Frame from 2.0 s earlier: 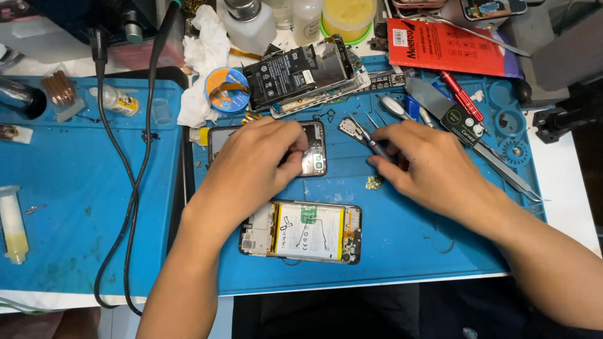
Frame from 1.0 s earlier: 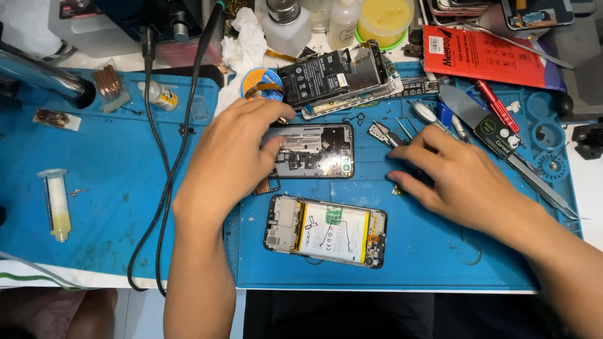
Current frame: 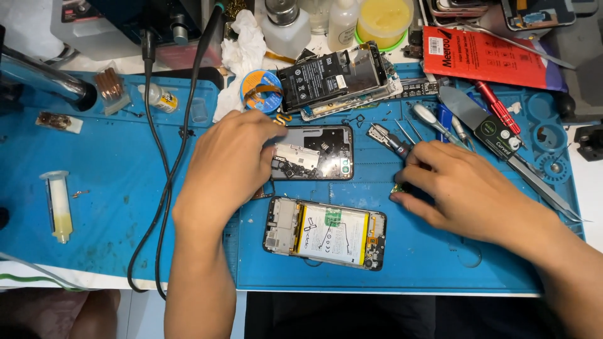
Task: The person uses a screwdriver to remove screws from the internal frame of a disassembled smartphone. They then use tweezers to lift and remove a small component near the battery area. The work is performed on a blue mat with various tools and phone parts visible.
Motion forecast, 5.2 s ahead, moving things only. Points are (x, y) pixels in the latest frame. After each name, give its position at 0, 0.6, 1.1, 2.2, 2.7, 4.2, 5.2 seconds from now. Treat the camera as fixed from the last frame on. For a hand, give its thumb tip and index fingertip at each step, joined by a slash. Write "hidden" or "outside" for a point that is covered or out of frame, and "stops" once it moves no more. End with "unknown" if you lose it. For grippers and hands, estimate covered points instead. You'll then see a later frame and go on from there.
silver metal shield plate: (296, 157) (301, 147) (299, 131) (292, 133) stops
left hand: (267, 149)/(282, 133) (263, 150)/(269, 146) (270, 140)/(283, 122) (249, 182)/(246, 145) (243, 161)/(248, 133) (393, 195)/(392, 172) (392, 195)/(393, 184)
right hand: (395, 200)/(402, 181) (394, 200)/(403, 181) (395, 202)/(400, 181) (395, 202)/(400, 181) (395, 202)/(399, 182) (412, 187)/(395, 173) (403, 192)/(392, 186)

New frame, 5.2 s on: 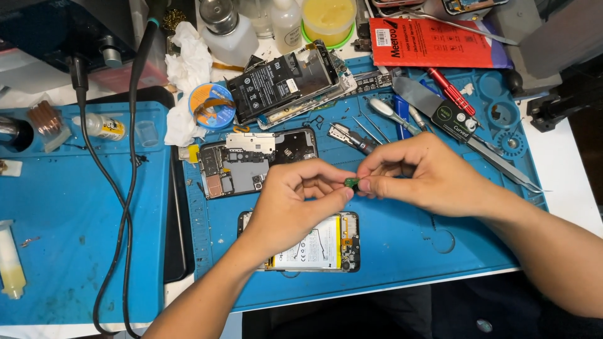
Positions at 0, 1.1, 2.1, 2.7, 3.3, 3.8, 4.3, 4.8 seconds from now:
opened phone with white battery: (303, 244) (303, 244) (303, 244) (298, 243) (329, 189) (330, 199) stops
small green circuit board: (351, 183) (348, 163) (348, 163) (348, 163) hidden hidden hidden hidden
grey sleeve with black 'Curved' label: (443, 113) (443, 113) (443, 113) (422, 103) (440, 96) (442, 85) (443, 81) (462, 119)
left hand: (352, 195)/(353, 183) outside outside (316, 272)/(333, 205) (371, 181)/(364, 144) (356, 184)/(351, 159) (360, 190)/(354, 162) (355, 186)/(355, 160)
right hand: (362, 191)/(352, 185) (365, 165)/(350, 138) (356, 166)/(368, 153) (423, 95)/(423, 95) (445, 113)/(434, 115) (422, 123)/(420, 110) (425, 123)/(423, 102) (436, 118)/(417, 137)

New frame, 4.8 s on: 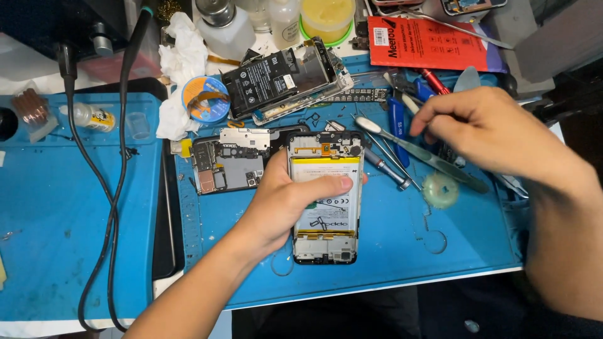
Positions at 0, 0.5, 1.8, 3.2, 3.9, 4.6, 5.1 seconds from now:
thin metal tool with white end: hidden (448, 133) (462, 169) (459, 177) (464, 177) (499, 169) (497, 178)
right hand: (433, 118)/(413, 137) (449, 140)/(434, 123) (375, 172)/(369, 159) (373, 178)/(368, 168) (377, 175)/(371, 162) (380, 167)/(377, 164) (376, 172)/(375, 164)

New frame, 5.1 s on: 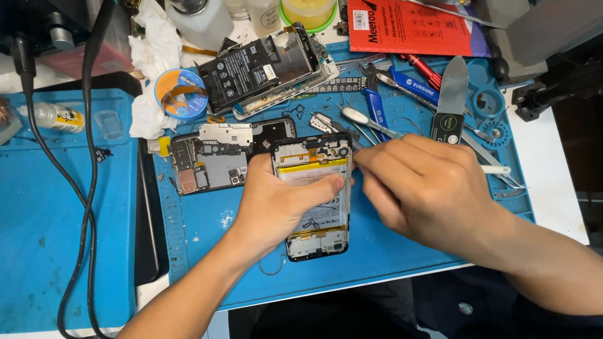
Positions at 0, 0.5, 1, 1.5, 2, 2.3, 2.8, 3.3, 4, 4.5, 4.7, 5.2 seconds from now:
thin metal tool with white end: (488, 169) (491, 170) (486, 169) (485, 164) (485, 168) (483, 168) (480, 172) (483, 179) (488, 180) (486, 186) (489, 185) (489, 177)
left hand: (343, 182)/(340, 164) (344, 183)/(339, 166) (341, 181)/(338, 169) (341, 180)/(335, 166) (340, 181)/(333, 170) (340, 180)/(333, 169) (339, 179)/(332, 169) (339, 180)/(331, 173) (341, 181)/(335, 172) stops
right hand: (361, 166)/(360, 158) (361, 174)/(361, 168) (359, 179)/(361, 170) (362, 178)/(363, 173) (362, 189)/(369, 182) (363, 189)/(368, 184) (362, 194)/(369, 189) (359, 192)/(361, 182) (360, 187)/(359, 173) (360, 194)/(358, 183) (361, 186)/(359, 174) (362, 188)/(360, 176)

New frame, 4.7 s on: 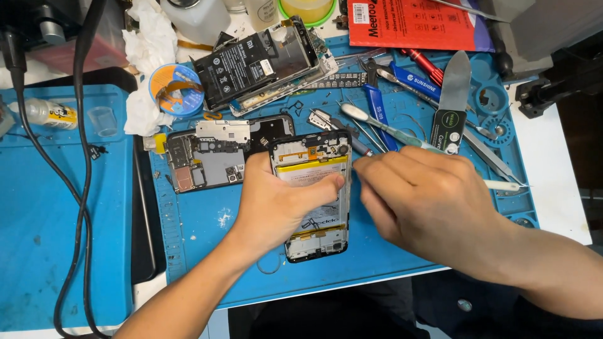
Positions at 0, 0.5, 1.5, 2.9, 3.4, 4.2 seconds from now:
thin metal tool with white end: (492, 185) (492, 177) (484, 176) (486, 196) (486, 200) (484, 184)
right hand: (360, 185)/(359, 173) (361, 187)/(359, 175) (360, 188)/(362, 182) (360, 202)/(367, 203) (362, 209)/(367, 209) (362, 194)/(362, 190)

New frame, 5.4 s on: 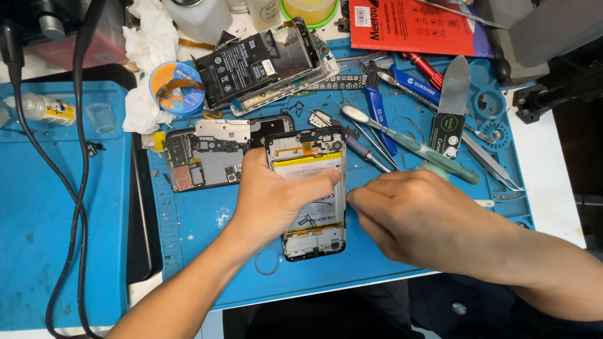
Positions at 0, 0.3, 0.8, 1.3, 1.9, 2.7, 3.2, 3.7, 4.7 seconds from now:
opened phone with white battery: (309, 194) (309, 195) (306, 209) (299, 201) (301, 203) (295, 197) (291, 195) (297, 193) (299, 190)
thin metal tool with white end: (481, 203) (481, 207) (401, 143) (400, 173) (378, 215) (369, 206) (366, 203) (383, 156) (370, 165)
left hand: (336, 178)/(333, 167) (337, 177)/(330, 168) (330, 187)/(330, 161) (315, 174)/(322, 158) (306, 166)/(311, 170) (310, 173)/(309, 156) (309, 174)/(306, 157) (326, 174)/(320, 153) (328, 169)/(321, 156)
right hand: (361, 209)/(378, 220) (364, 220)/(379, 227) (380, 142)/(374, 130) (371, 183)/(350, 172) (355, 247)/(344, 226) (350, 230)/(344, 221) (350, 227)/(343, 218) (370, 178)/(362, 165) (362, 182)/(351, 155)

